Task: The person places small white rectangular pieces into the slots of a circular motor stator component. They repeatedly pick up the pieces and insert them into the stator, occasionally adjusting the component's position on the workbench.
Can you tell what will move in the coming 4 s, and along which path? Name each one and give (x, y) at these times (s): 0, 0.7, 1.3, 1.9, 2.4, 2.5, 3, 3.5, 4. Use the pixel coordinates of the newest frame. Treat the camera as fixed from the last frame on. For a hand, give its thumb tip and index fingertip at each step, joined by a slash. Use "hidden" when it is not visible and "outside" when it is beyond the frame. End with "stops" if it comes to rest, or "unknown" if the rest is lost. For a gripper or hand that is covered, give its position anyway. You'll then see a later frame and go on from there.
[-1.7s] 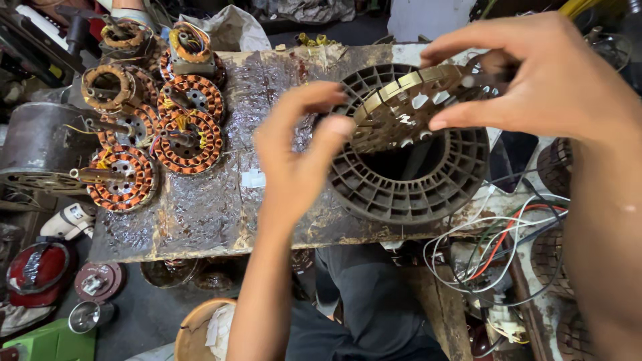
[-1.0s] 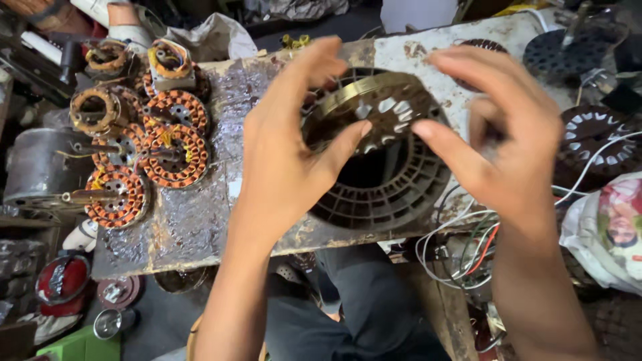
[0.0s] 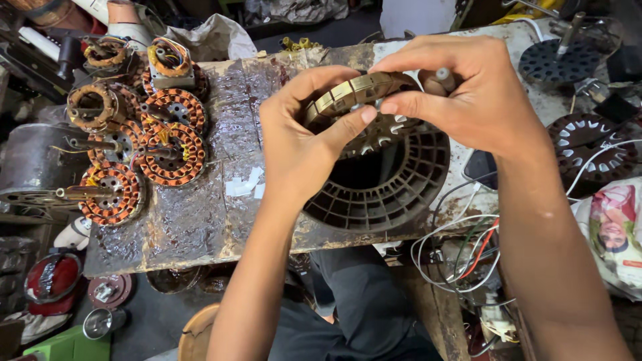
slotted metal stator core: (363, 113) (372, 113) (374, 113) (377, 119) (377, 116) (376, 116) (377, 115) (372, 116) (371, 115)
short metal rod: (444, 79) (457, 84) (454, 84) (441, 86) (422, 65) (418, 69) (421, 70) (431, 69) (436, 75)
left hand: (370, 114)/(355, 83) (370, 117)/(366, 92) (373, 123)/(366, 100) (373, 136)/(366, 107) (364, 119)/(351, 99) (362, 120)/(348, 100) (367, 121)/(352, 100) (361, 121)/(347, 98) (289, 117)/(265, 80)
right hand: (389, 104)/(384, 68) (393, 105)/(390, 67) (395, 105)/(393, 73) (393, 121)/(389, 88) (386, 120)/(383, 89) (385, 119)/(384, 92) (394, 120)/(389, 89) (391, 114)/(380, 85) (392, 120)/(384, 71)

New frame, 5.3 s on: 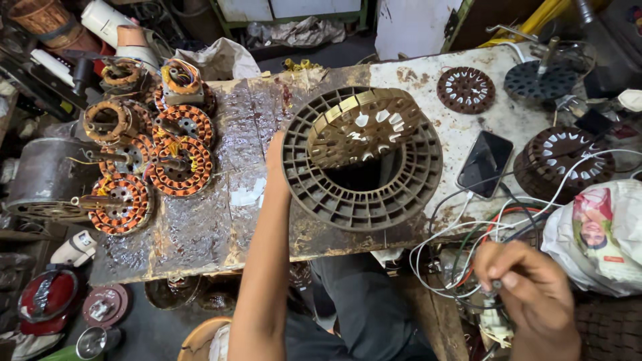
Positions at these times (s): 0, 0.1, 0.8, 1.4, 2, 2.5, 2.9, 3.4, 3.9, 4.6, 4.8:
short metal rod: (494, 290) (489, 291) (362, 302) (365, 310) (361, 334) (381, 319) (423, 214) hidden hidden (368, 95) (376, 88)
small white insulation piece: hidden hidden (354, 298) (359, 309) (352, 332) (355, 317) (364, 186) (339, 135) (350, 141) (344, 135) (345, 135)
left hand: (305, 138)/(300, 137) (302, 134)/(303, 133) (349, 300)/(348, 292) (358, 315)/(357, 304) (352, 336)/(353, 328) (351, 325)/(344, 307) (295, 180)/(276, 148) (324, 147)/(315, 127) (333, 155)/(325, 133) (343, 147)/(328, 127) (339, 143)/(324, 127)
right hand: (510, 281)/(495, 278) (502, 282)/(489, 279) (373, 314)/(365, 303) (367, 314)/(369, 306) (357, 336)/(361, 330) (364, 329)/(367, 311) (368, 194)/(374, 181) (347, 136)/(354, 128) (352, 152)/(360, 99) (352, 141)/(353, 100) (354, 136)/(352, 103)

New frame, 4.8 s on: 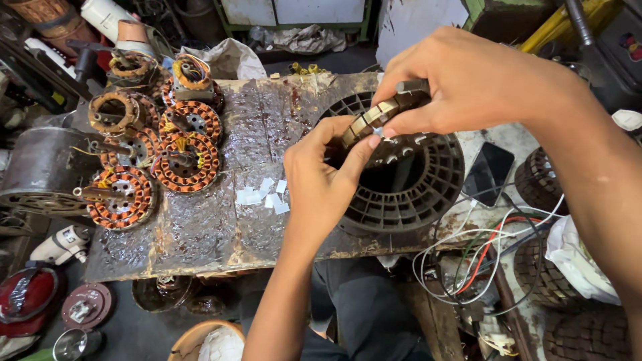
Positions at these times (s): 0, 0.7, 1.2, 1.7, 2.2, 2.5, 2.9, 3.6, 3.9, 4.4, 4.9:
slotted metal stator core: (386, 126) (387, 128) (391, 129) (390, 136) (385, 134) (383, 134) (384, 138) (393, 150) (403, 170) (408, 176) (409, 176)
short metal rod: (412, 87) (412, 99) (411, 102) (417, 124) (413, 114) (409, 113) (415, 129) (427, 138) (464, 216) (461, 248) (451, 243)
small white insulation piece: (378, 131) (376, 132) (381, 136) (378, 146) (379, 141) (378, 140) (384, 145) (396, 155) (409, 178) (411, 196) hidden
left hand: (373, 138)/(358, 123) (372, 136)/(356, 119) (375, 146)/(364, 124) (371, 144)/(364, 130) (367, 141)/(361, 131) (368, 138)/(361, 127) (370, 144)/(365, 132) (382, 158)/(377, 136) (387, 194)/(394, 173) (391, 221)/(397, 203) (389, 221)/(400, 204)
right hand: (389, 133)/(386, 102) (385, 136)/(386, 102) (389, 145)/(383, 99) (389, 150)/(388, 118) (390, 146)/(390, 119) (387, 147)/(391, 112) (385, 147)/(389, 120) (406, 166)/(409, 130) (420, 188)/(418, 163) (425, 210)/(422, 187) (417, 204)/(415, 188)

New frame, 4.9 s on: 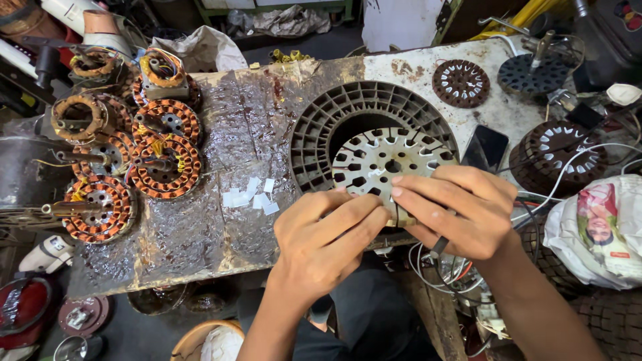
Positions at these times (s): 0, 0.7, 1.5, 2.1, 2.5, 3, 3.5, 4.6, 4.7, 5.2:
slotted metal stator core: (393, 172) (394, 172) (381, 120) (377, 120) (381, 123) (381, 122) (383, 121) (372, 119) (374, 119) (373, 130)
short metal rod: (440, 246) (457, 236) (454, 72) (457, 83) (462, 88) (459, 88) (461, 90) (471, 94) (467, 100) (490, 139)
left hand: (373, 226)/(383, 209) (372, 225)/(382, 206) (360, 127)/(354, 97) (357, 126)/(352, 109) (352, 137)/(356, 110) (369, 129)/(357, 127) (364, 129)/(354, 107) (335, 135)/(326, 101) (339, 140)/(331, 110) (263, 184)/(249, 181)
right hand: (403, 203)/(399, 188) (413, 207)/(404, 183) (397, 114)/(381, 76) (394, 113)/(386, 79) (399, 115)/(386, 88) (400, 110)/(387, 81) (400, 108)/(387, 77) (420, 122)/(416, 96) (419, 121)/(414, 97) (418, 146)/(463, 81)

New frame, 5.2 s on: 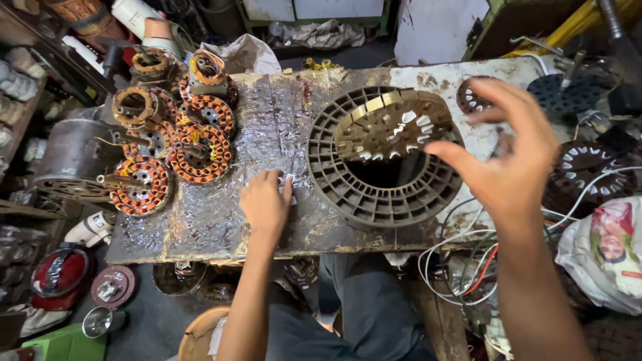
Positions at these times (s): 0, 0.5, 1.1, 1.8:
short metal rod: (502, 146) (415, 318) (392, 290) (371, 301)
small white insulation piece: hidden (289, 179) (382, 285) (360, 300)
left hand: (290, 178)/(278, 174) (292, 183)/(283, 177) (376, 288)/(377, 282) (360, 297)/(357, 296)
right hand: (434, 149)/(480, 92) (419, 301)/(412, 304) (385, 304)/(383, 292) (373, 302)/(371, 295)

